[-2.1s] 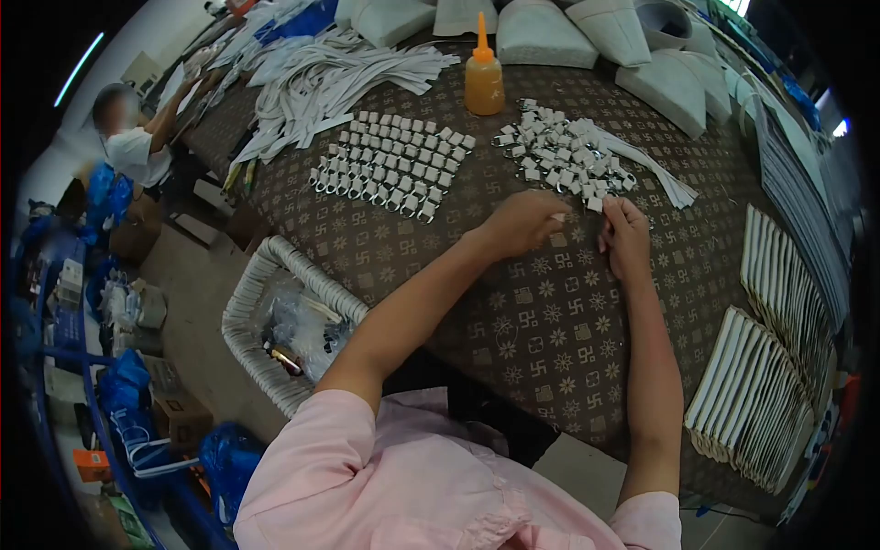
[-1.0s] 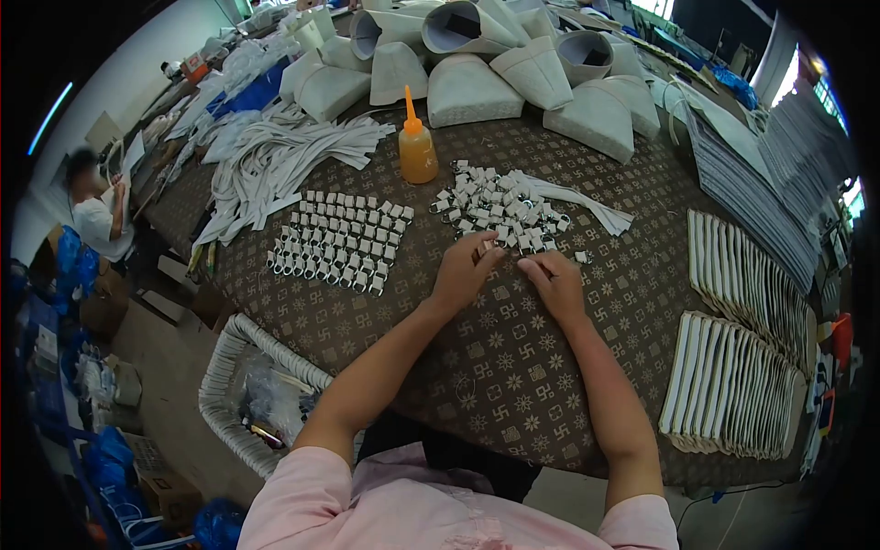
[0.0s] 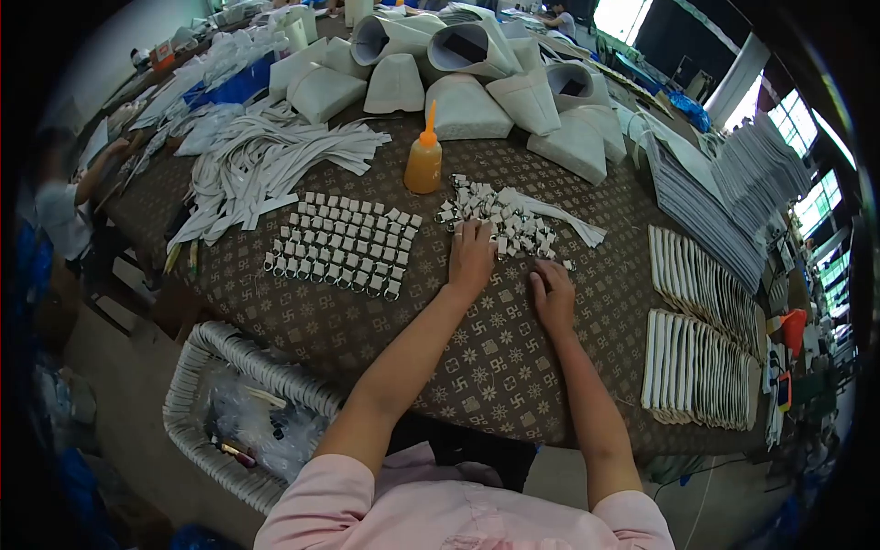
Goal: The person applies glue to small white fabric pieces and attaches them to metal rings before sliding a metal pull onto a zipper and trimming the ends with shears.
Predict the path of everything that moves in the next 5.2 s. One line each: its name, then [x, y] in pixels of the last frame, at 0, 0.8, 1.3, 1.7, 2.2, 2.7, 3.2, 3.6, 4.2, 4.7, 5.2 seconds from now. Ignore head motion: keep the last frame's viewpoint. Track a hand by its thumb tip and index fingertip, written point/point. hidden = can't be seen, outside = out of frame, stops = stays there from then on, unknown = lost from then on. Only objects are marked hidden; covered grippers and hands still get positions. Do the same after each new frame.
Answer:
white fabric tab with metal ring: [568, 264] [568, 264] [568, 264] [568, 264] [568, 264] [568, 264] [568, 264] [568, 264] [569, 283] [569, 301] [515, 321]
white fabric tab with metal ring: hidden hidden hidden hidden hidden hidden hidden hidden [396, 332] [437, 322] [466, 332]
white fabric tab with metal ring: hidden hidden hidden hidden [487, 301] [493, 303] [493, 303] [486, 320] [386, 346] [431, 335] [457, 342]
white fabric tab with metal ring: hidden hidden hidden hidden hidden hidden hidden hidden hidden [434, 330] [462, 340]
left hand: [494, 247]/[489, 226] [498, 244]/[495, 228] [491, 245]/[489, 235] [498, 231]/[494, 216] [486, 304]/[479, 289] [532, 245]/[528, 239] [492, 291]/[489, 273] [492, 331]/[490, 305] [404, 341]/[398, 325] [415, 321]/[443, 324] [453, 337]/[469, 331]
right hand: [538, 274]/[540, 263] [563, 349]/[568, 345] [563, 356]/[578, 339] [558, 371]/[564, 358] [553, 369]/[559, 357] [557, 359]/[561, 351] [555, 361]/[555, 357] [578, 310]/[582, 301] [567, 287]/[571, 282] [579, 299]/[577, 293] [524, 326]/[516, 312]

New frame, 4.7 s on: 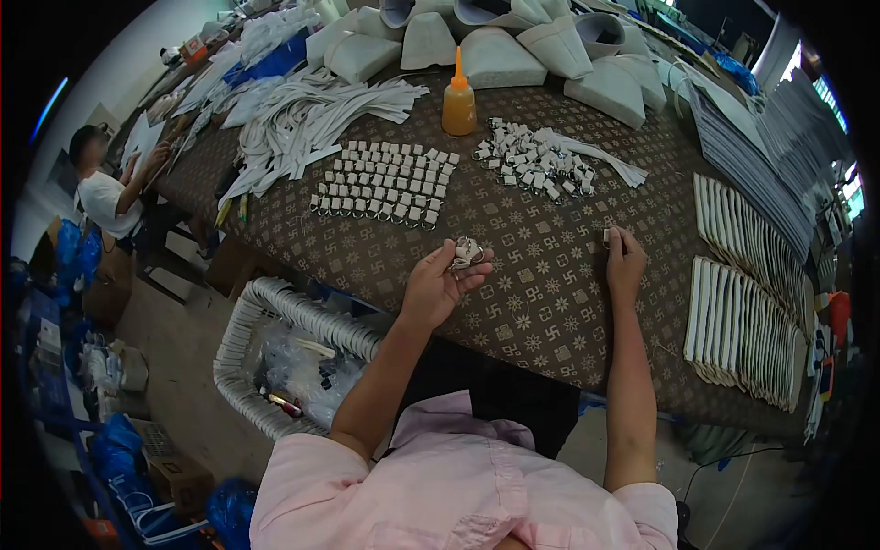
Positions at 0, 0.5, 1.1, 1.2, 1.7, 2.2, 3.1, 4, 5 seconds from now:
orange glue bottle: [459, 104] [459, 104] [459, 104] [459, 104] [459, 104] [459, 104] [446, 91] [653, 271] [623, 285]
white fabric tab with metal ring: [608, 235] [551, 250] [561, 243] [560, 243] [504, 259] [478, 254] hidden [513, 296] [512, 297]
white fabric tab with metal ring: [472, 249] [501, 259] [413, 231] stops
white fabric tab with metal ring: [462, 256] [489, 265] [441, 256] [433, 255] [398, 248] stops
white fabric tab with metal ring: [467, 254] [496, 266] [450, 256] [443, 254] [407, 247] stops
left hand: [445, 240]/[474, 245] [483, 257]/[500, 253] [409, 255]/[415, 230] [410, 253]/[416, 232] [494, 263]/[503, 258] [467, 253]/[472, 241] [475, 261]/[477, 251] [508, 291]/[511, 285] [507, 285]/[510, 290]
right hand: [616, 230]/[615, 226] [557, 253]/[551, 240] [563, 247]/[560, 234] [566, 247]/[564, 235] [508, 261]/[508, 263] [484, 104]/[476, 114] [470, 79]/[453, 85] [682, 278]/[678, 258] [654, 289]/[656, 262]

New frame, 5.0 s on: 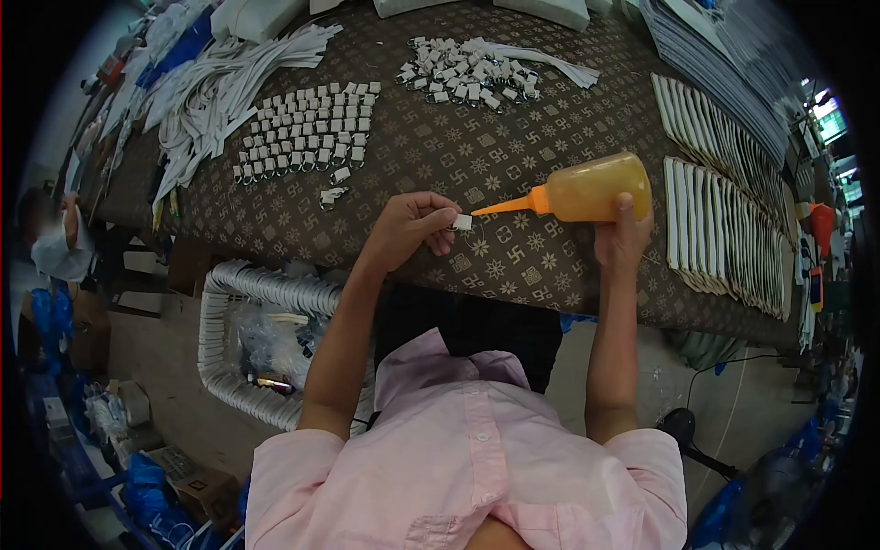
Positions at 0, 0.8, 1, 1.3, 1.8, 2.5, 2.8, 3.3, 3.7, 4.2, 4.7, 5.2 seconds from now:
orange glue bottle: [588, 191] [585, 196] [583, 197] [597, 200] [595, 202] [571, 204] [568, 207] [577, 201] [570, 200] [589, 209] [605, 205] [606, 204]
white fabric tab with metal ring: [462, 223] [460, 222] [460, 222] [452, 217] [446, 216] [454, 229] [453, 228] [450, 223] [455, 225] [426, 212] [308, 179] [311, 181]
left hand: [451, 210]/[457, 216] [449, 209]/[456, 214] [449, 209]/[456, 213] [445, 210]/[448, 213] [444, 216]/[434, 216] [447, 223]/[446, 224] [447, 222]/[445, 223] [441, 230]/[434, 226] [443, 235]/[438, 232] [415, 220]/[405, 217] [301, 188]/[296, 192] [300, 194]/[296, 196]
right hand: [627, 193]/[624, 163] [620, 196]/[622, 167] [619, 197]/[620, 169] [638, 198]/[614, 178] [636, 201]/[617, 184] [603, 201]/[606, 178] [599, 203]/[601, 178] [616, 192]/[597, 183] [607, 192]/[591, 183] [620, 205]/[603, 188] [644, 206]/[615, 183] [644, 205]/[614, 182]

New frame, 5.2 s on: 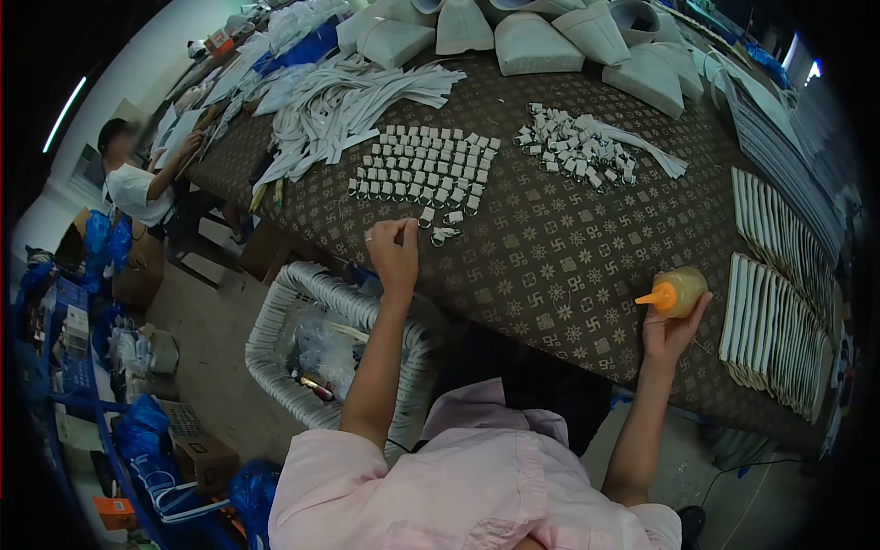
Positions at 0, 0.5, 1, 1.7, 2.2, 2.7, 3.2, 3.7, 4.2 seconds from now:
orange glue bottle: [677, 291] [677, 291] [677, 292] [679, 294] [679, 293] [679, 294] [679, 293] [679, 294] [648, 231]
white fabric tab with metal ring: [455, 217] [457, 214] [472, 230] [505, 270] [399, 214] [405, 211] stops
white fabric tab with metal ring: [439, 234] [439, 234] [439, 234] [439, 234] [439, 234] [439, 234] [439, 234] [450, 238] [478, 236]
white fabric tab with metal ring: [448, 232] [448, 232] [448, 232] [448, 232] [448, 232] [448, 232] [448, 232] [459, 243] [486, 241]
left hand: [416, 224]/[411, 224] [453, 216]/[448, 215] [471, 230]/[467, 221] [495, 265]/[491, 264] [404, 216]/[402, 212] [400, 214]/[397, 208] [420, 228]/[417, 220] [449, 245]/[444, 236] [473, 246]/[469, 240]
right hand: [708, 297]/[687, 273] [709, 299]/[686, 274] [709, 298]/[688, 275] [709, 300]/[689, 277] [709, 302]/[687, 275] [708, 301]/[687, 275] [709, 301]/[687, 274] [710, 302]/[689, 275] [687, 248]/[666, 228]

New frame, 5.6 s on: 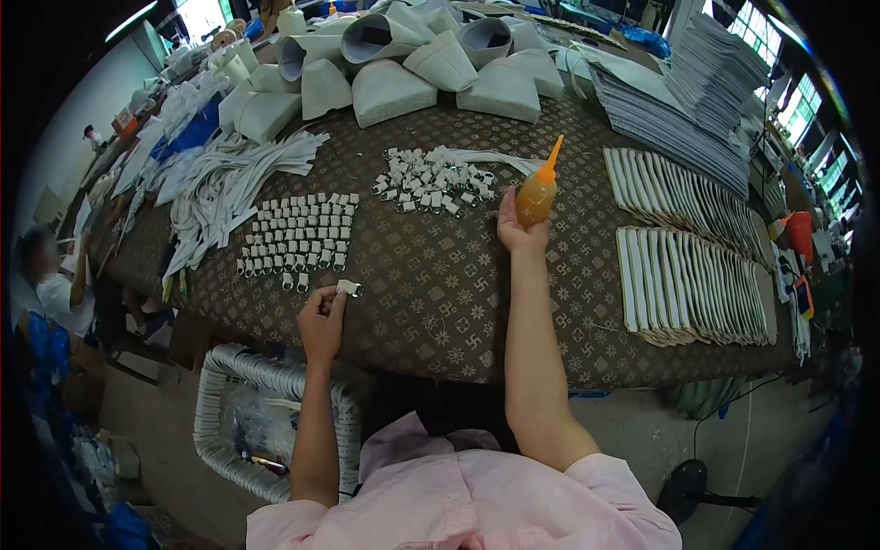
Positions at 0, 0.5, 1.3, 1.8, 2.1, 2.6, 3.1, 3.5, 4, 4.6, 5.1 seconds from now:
orange glue bottle: [536, 194] [533, 212] stops
white fabric tab with metal ring: [344, 286] [369, 293] [271, 294] [271, 290] [275, 290] [265, 276] [277, 280] stops
white fabric tab with metal ring: [352, 289] [376, 300] [434, 278] [426, 286] [424, 287] [425, 289] [423, 291] [416, 291] [372, 301] [265, 283] [268, 281]
left hand: [340, 294]/[339, 291] [362, 300]/[362, 296] [267, 302]/[266, 297] [265, 298]/[263, 296] [270, 299]/[269, 297] [265, 288]/[264, 285] [274, 293]/[272, 287] [281, 303]/[279, 295] [363, 312]/[368, 304] [262, 291]/[259, 292] [265, 291]/[263, 289]
right hand: [550, 222]/[524, 196] [432, 285]/[430, 267] [437, 285]/[433, 289] [427, 295]/[429, 296] [426, 297]/[428, 298] [427, 298]/[428, 299] [425, 299]/[426, 301] [417, 301]/[415, 302] [382, 320]/[371, 328] [440, 306]/[435, 303] [440, 309]/[434, 305]

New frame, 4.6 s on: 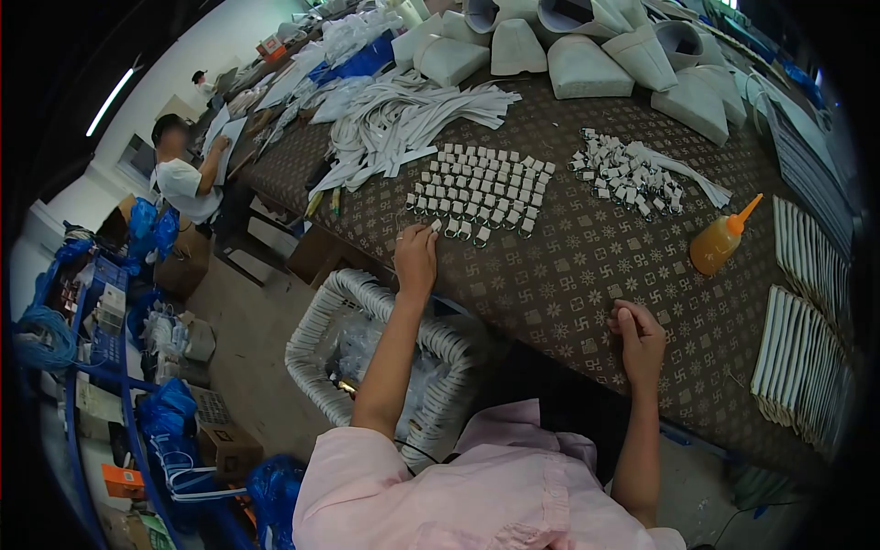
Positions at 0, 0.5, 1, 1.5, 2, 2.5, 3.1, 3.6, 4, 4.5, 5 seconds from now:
orange glue bottle: [718, 242] [718, 242] [718, 242] [718, 242] [718, 242] [718, 242] [759, 243] [780, 246] stops
small bundle of white strips: [687, 170] [687, 170] [687, 170] [687, 170] [687, 170] [687, 170] [680, 171] [712, 120] [657, 208] [623, 203] [629, 236]
white fabric tab with metal ring: hidden hidden hidden hidden hidden hidden hidden hidden [681, 335] [557, 337] [672, 267]
left hand: [435, 233]/[430, 233] [438, 234]/[435, 231] [430, 251]/[424, 243] [545, 451]/[558, 419] [485, 377]/[513, 384] [538, 368]/[572, 390] [690, 171]/[688, 161] [736, 133]/[730, 126] [686, 193]/[683, 192] [618, 194]/[618, 194] [637, 214]/[639, 219]
right hand: [624, 308]/[617, 303] [623, 311]/[616, 304] [611, 350]/[602, 346] [534, 361]/[486, 355] [474, 392]/[481, 369] [560, 398]/[590, 367] [741, 242]/[770, 241] [769, 254]/[796, 256] [710, 262]/[684, 258] [575, 342]/[588, 330] [681, 258]/[672, 252]

